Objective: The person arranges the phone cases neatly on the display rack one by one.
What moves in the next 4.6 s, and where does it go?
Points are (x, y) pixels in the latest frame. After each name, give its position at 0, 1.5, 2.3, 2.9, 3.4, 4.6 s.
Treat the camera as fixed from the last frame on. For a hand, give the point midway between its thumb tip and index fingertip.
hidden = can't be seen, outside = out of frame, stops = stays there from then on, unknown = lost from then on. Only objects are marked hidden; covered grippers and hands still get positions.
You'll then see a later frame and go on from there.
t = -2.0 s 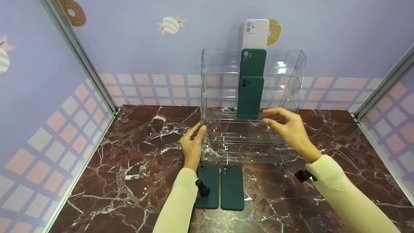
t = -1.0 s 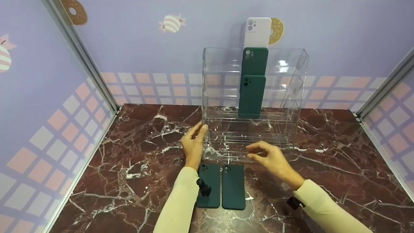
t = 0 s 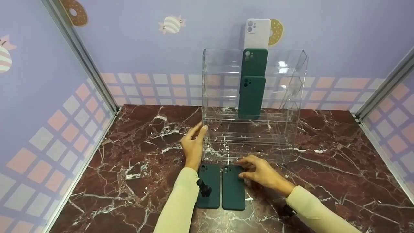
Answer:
dark green phone case: (233, 187) (235, 190) (235, 192) (236, 187) (241, 176) (252, 126)
right hand: (235, 167) (237, 173) (239, 174) (241, 165) (247, 154) (264, 109)

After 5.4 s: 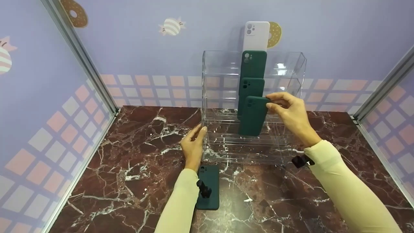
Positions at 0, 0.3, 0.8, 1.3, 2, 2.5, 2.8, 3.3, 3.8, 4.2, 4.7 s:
right hand: (264, 99) (261, 101) (258, 103) (257, 105) (258, 105) (260, 110) (257, 120) (242, 139) (229, 154) (221, 161) (215, 165)

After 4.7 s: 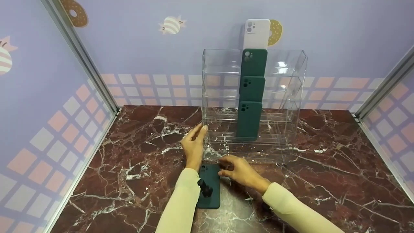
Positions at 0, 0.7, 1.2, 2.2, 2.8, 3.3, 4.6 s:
dark green phone case: (209, 186) (209, 186) (213, 191) (221, 188) (232, 170) (244, 146) (247, 142)
right hand: (216, 164) (212, 168) (216, 173) (227, 168) (237, 151) (252, 129) (255, 125)

